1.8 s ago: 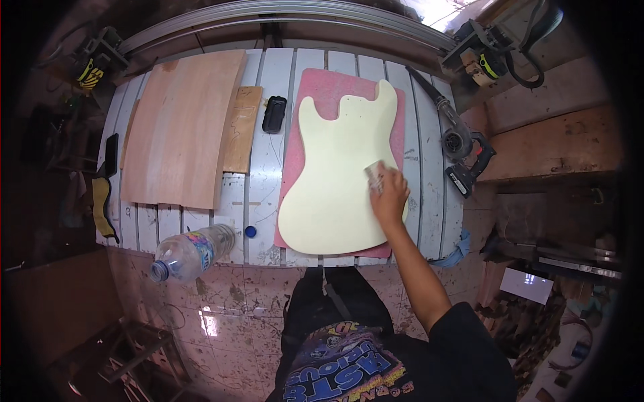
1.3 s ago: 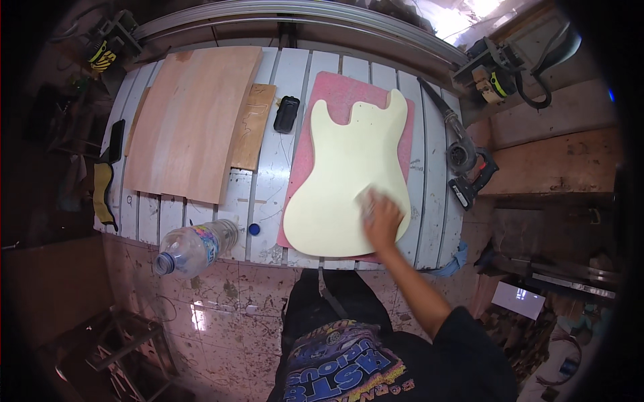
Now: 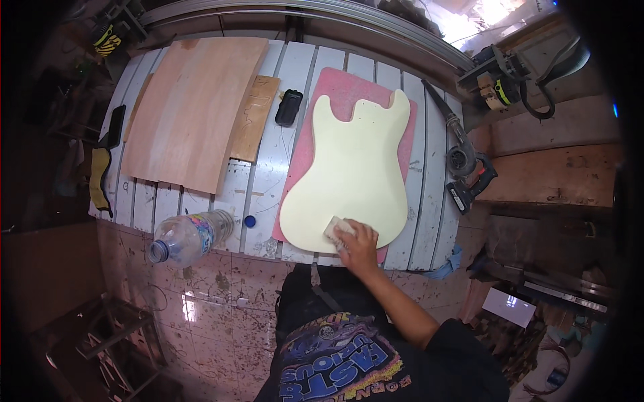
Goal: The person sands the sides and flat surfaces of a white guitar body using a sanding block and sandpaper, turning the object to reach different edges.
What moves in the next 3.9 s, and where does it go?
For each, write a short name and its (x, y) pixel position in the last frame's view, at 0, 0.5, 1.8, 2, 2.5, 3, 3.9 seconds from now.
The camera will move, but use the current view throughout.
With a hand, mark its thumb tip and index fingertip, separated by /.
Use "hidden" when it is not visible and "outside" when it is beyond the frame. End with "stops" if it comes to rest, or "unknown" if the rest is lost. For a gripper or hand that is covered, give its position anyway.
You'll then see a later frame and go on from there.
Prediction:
sanding block wrapped in sandpaper: (338, 231) (364, 183) (367, 124) (365, 133) (353, 140) (360, 106) (361, 104)
left hand: (276, 339)/(274, 338) (274, 266)/(265, 259) (324, 159)/(314, 163) stops
right hand: (344, 237)/(339, 220) (364, 200)/(365, 180) (371, 133)/(368, 116) (367, 139)/(363, 120) (356, 151)/(352, 131) (365, 122)/(358, 101) (366, 118)/(354, 100)

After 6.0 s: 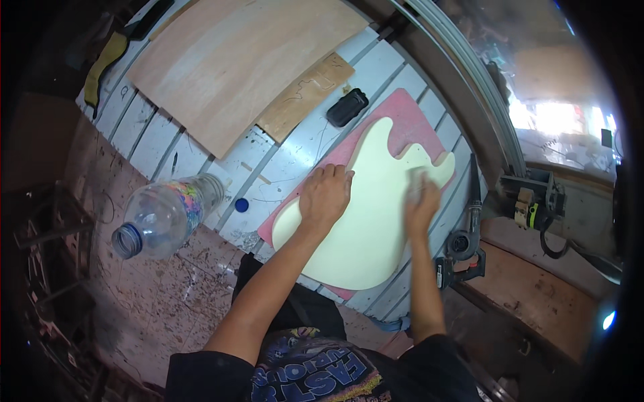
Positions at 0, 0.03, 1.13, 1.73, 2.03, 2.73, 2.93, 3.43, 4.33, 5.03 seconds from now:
sanding block wrapped in sandpaper: (417, 181) (434, 176) (464, 168) (394, 204) (422, 194) (389, 238) (434, 185) (411, 206) (396, 224) (381, 250)
left hand: (350, 175)/(339, 176) (353, 176)/(341, 176) (353, 178)/(341, 178) (344, 174)/(332, 175) (349, 174)/(335, 175) (353, 179)/(333, 166) (356, 178)/(335, 165) (355, 175)/(333, 167) (349, 173)/(327, 169) (347, 172)/(325, 169)
right hand: (415, 189)/(424, 176) (428, 184)/(438, 172) (455, 177)/(464, 163) (399, 218)/(408, 193) (413, 215)/(427, 196) (393, 246)/(400, 226) (421, 209)/(429, 190) (402, 230)/(408, 210) (394, 242)/(398, 222) (387, 263)/(386, 245)

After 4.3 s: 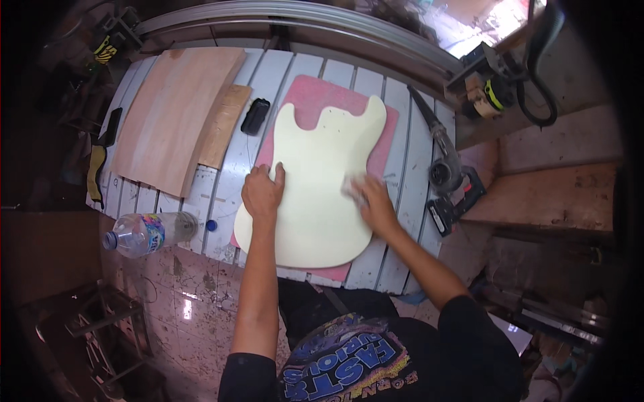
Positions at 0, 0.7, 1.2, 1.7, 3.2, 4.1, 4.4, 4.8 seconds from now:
sanding block wrapped in sandpaper: (353, 188) (355, 220) (363, 233) (342, 243) (316, 249) (325, 247) (360, 236) (339, 226)
left hand: (280, 166)/(266, 173) (279, 165)/(266, 174) (278, 164)/(265, 173) (278, 171)/(266, 168) (274, 187)/(261, 181) stops
right hand: (363, 206)/(353, 185) (370, 230)/(355, 212) (372, 241)/(363, 225) (354, 257)/(342, 242) (312, 262)/(320, 248) (309, 256)/(321, 244) (332, 244)/(339, 229) (317, 240)/(326, 226)

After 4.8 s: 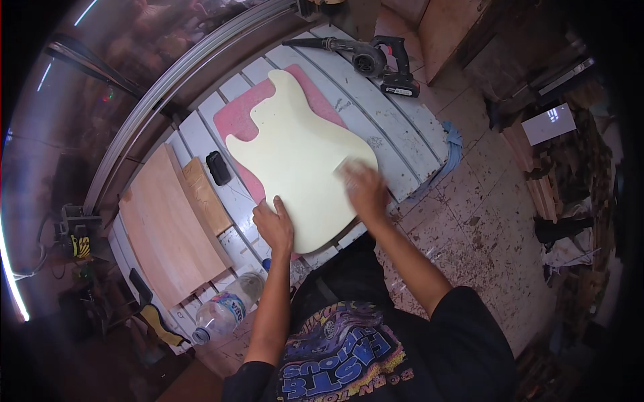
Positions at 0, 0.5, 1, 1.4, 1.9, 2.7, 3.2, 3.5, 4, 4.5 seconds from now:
sanding block wrapped in sandpaper: (345, 170) (364, 157) (331, 156) (291, 138) (264, 160) (260, 178) (265, 182) (271, 194) (318, 130) (392, 138)
left hand: (277, 200)/(266, 202) (273, 200)/(268, 200) (274, 200)/(273, 194) (269, 218)/(274, 208) (260, 238)/(276, 219) (257, 242)/(274, 221) (261, 235)/(273, 222) (269, 228)/(270, 224) (310, 197)/(275, 200) (347, 169)/(316, 156)
right hand: (343, 195)/(337, 180) (357, 187)/(352, 168) (335, 180)/(324, 164) (302, 161)/(288, 147) (284, 177)/(266, 173) (281, 184)/(258, 183) (281, 183)/(262, 183) (279, 190)/(266, 190) (322, 138)/(312, 121) (392, 146)/(391, 129)

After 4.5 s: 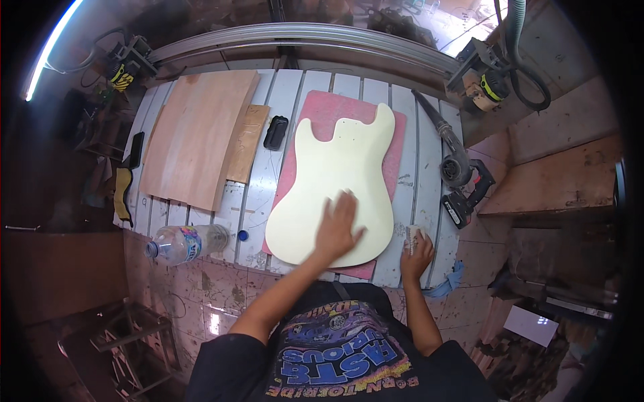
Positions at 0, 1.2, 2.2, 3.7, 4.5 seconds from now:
left hand: (363, 228)/(352, 198) (276, 243)/(258, 225) (379, 196)/(383, 173) (359, 179)/(362, 154) (378, 227)/(379, 200)

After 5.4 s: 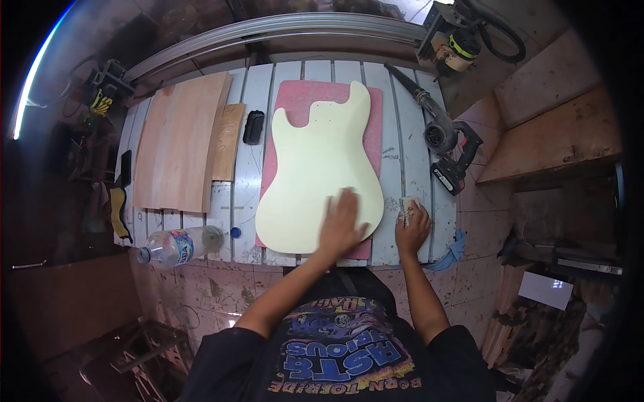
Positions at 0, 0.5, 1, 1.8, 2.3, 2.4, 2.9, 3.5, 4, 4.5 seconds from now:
sanding block wrapped in sandpaper: (409, 207) (412, 210) (356, 205) (302, 135) (302, 149) (290, 204) (290, 181) (287, 180) (280, 137) (281, 126)
left hand: (367, 223)/(354, 195) (306, 185)/(287, 162) (222, 215)/(246, 192) (248, 228)/(267, 212) (253, 226)/(266, 213) (251, 227)/(264, 215) (250, 230)/(263, 217) (253, 230)/(264, 217) (255, 228)/(265, 216) (261, 223)/(267, 214)
right hand: (401, 214)/(414, 203) (405, 215)/(417, 203) (352, 213)/(357, 196) (306, 159)/(299, 138) (308, 173)/(298, 153) (302, 205)/(289, 188) (302, 186)/(287, 167) (296, 189)/(283, 172) (290, 148)/(277, 136) (289, 137)/(278, 129)

